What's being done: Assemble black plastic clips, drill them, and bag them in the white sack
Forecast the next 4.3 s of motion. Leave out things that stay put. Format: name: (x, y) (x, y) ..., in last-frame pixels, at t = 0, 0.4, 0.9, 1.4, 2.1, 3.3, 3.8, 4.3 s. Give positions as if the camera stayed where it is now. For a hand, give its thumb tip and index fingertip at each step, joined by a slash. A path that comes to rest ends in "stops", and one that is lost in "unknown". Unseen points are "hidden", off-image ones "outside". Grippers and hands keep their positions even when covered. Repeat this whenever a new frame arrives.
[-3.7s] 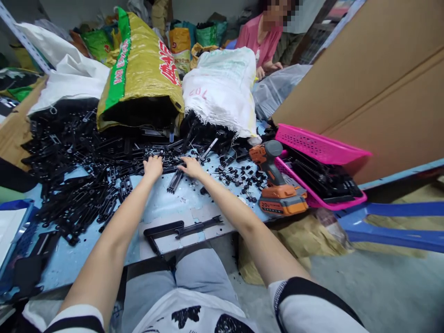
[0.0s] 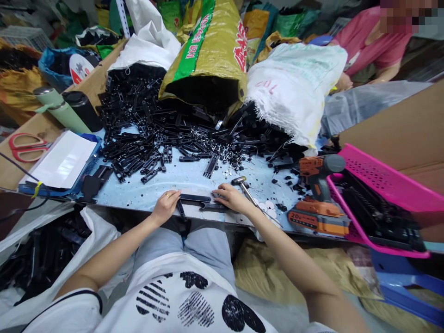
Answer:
black hinged plastic clip: (194, 200) (194, 200) (195, 201) (205, 204) (212, 265) (187, 167) stops
black hinged plastic clip: hidden hidden hidden hidden hidden (207, 178) (210, 199) (201, 184)
black plastic lever piece: hidden hidden hidden hidden hidden (158, 181) (178, 188) (191, 186)
left hand: (178, 198)/(183, 191) (178, 198)/(182, 191) (178, 199)/(182, 191) (207, 215)/(205, 198) (195, 237)/(195, 240) (163, 180)/(160, 174) (179, 191)/(183, 183) (189, 186)/(192, 175)
right hand: (215, 199)/(210, 194) (218, 198)/(215, 195) (212, 201)/(209, 197) (212, 210)/(208, 197) (235, 275)/(228, 247) (204, 178)/(207, 166) (212, 205)/(210, 195) (196, 192)/(191, 179)

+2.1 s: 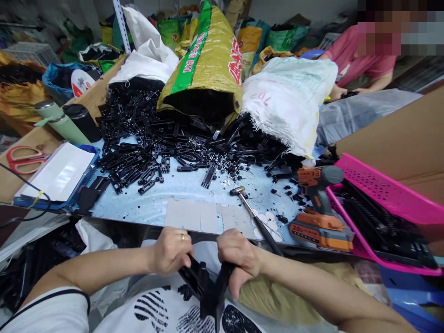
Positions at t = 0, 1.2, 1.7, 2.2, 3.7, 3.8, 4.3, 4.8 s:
black hinged plastic clip: (208, 287) (184, 177) stops
black hinged plastic clip: hidden (204, 189) (207, 211) (197, 196) (190, 203) (187, 205) (190, 206) (191, 208)
black plastic lever piece: hidden (153, 193) (174, 200) (187, 199) hidden hidden hidden hidden
left hand: (187, 259)/(189, 259) (158, 192)/(156, 186) (175, 203)/(179, 195) (185, 199)/(188, 188) (179, 196)/(180, 185) (180, 203)/(183, 190) (184, 206)/(190, 200) (197, 211)/(199, 204)
right hand: (231, 300)/(224, 266) (200, 190)/(204, 177) (209, 218)/(207, 207) (191, 205)/(187, 191) (191, 178)/(188, 169) (204, 155)/(203, 149) (236, 137)/(234, 143) (209, 225)/(214, 221)

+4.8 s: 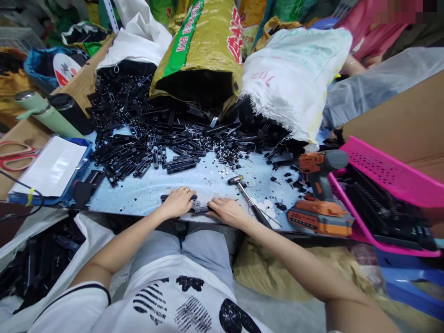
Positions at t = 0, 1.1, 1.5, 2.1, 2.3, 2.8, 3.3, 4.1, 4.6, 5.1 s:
black hinged plastic clip: (189, 199) (200, 201) (193, 197) (193, 198) (193, 197) (199, 201) (213, 273) (179, 172) (179, 178) (179, 178)
black hinged plastic clip: hidden hidden hidden hidden hidden hidden hidden (179, 123) (183, 139) (201, 193)
black plastic lever piece: hidden hidden hidden hidden hidden hidden hidden hidden (129, 143) (172, 189)
flat black plastic strip: (201, 210) (224, 211) (224, 211) (224, 211) (224, 211) (209, 210) hidden hidden hidden hidden
left hand: (194, 201)/(196, 194) (224, 160)/(227, 160) (187, 178)/(184, 181) (180, 186)/(177, 190) (179, 187)/(181, 188) (190, 205)/(195, 196) (190, 244)/(196, 247) (189, 179)/(187, 167) (138, 147)/(141, 142) (171, 191)/(175, 183)
right hand: (206, 214)/(211, 210) (249, 187)/(249, 183) (233, 185)/(232, 182) (209, 201)/(206, 199) (211, 202)/(206, 200) (211, 213)/(207, 200) (235, 267)/(228, 254) (179, 127)/(179, 123) (186, 141)/(184, 140) (198, 201)/(201, 190)

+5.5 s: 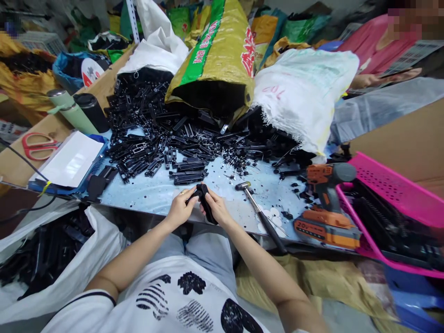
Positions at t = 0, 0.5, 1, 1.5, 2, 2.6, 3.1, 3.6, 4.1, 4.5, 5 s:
flat black plastic strip: hidden hidden hidden hidden (215, 211) (212, 210) (221, 216) (229, 216) stops
left hand: (195, 197)/(198, 186) (196, 195)/(201, 186) (194, 201)/(204, 198) (191, 200)/(197, 194) (202, 205)/(205, 198) (209, 215)/(204, 202) (237, 178)/(239, 177) (187, 187)/(188, 184) (188, 200)/(192, 197) (185, 198)/(190, 194) (186, 203)/(193, 194)
right hand: (207, 193)/(202, 181) (201, 203)/(199, 185) (232, 135)/(227, 128) (232, 142)/(227, 140) (221, 213)/(223, 208) (216, 212)/(218, 208) (229, 215)/(229, 210) (250, 177)/(245, 171) (223, 183)/(219, 174) (221, 184)/(219, 181) (223, 208)/(217, 205)

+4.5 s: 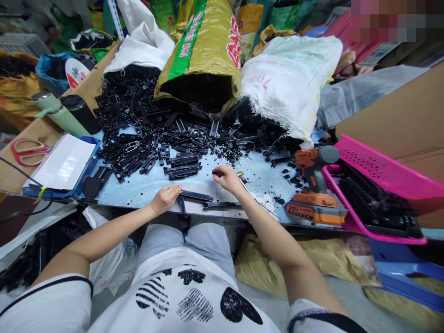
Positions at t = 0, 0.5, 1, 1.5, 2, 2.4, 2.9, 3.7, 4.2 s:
black hinged plastic clip: (196, 196) (198, 197) (208, 201) (195, 200) (186, 199) (202, 202) (213, 261) (185, 183) (176, 174)
flat black plastic strip: (223, 205) (223, 205) (218, 207) (227, 210) (227, 210) (210, 213) hidden hidden hidden
left hand: (180, 192)/(185, 188) (181, 196)/(187, 187) (211, 209)/(209, 198) (188, 209)/(183, 211) (186, 204)/(182, 207) (196, 208)/(193, 198) (193, 248)/(198, 242) (180, 188)/(183, 180) (159, 157)/(153, 158)
right hand: (214, 176)/(213, 173) (217, 197)/(211, 196) (215, 210)/(211, 198) (185, 207)/(177, 196) (185, 197)/(178, 190) (206, 213)/(209, 194) (235, 257)/(226, 247) (177, 165)/(178, 153) (213, 125)/(221, 121)

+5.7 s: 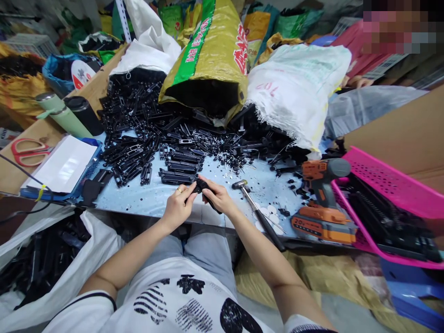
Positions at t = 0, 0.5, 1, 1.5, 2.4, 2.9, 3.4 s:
black hinged plastic clip: (208, 195) (199, 189) (195, 193) (199, 203) (196, 200) (201, 206) (200, 203)
flat black plastic strip: hidden hidden hidden hidden (211, 216) (211, 213) (208, 208)
left hand: (194, 192)/(197, 181) (190, 192)/(194, 179) (188, 191)/(189, 178) (192, 204)/(204, 199) (198, 204)/(200, 198) (207, 218)/(204, 200) (205, 214)/(201, 196)
right hand: (201, 191)/(196, 177) (198, 195)/(196, 177) (194, 188)/(191, 173) (224, 129)/(224, 130) (214, 212)/(216, 207) (212, 215)/(217, 211) (213, 209)/(215, 208)

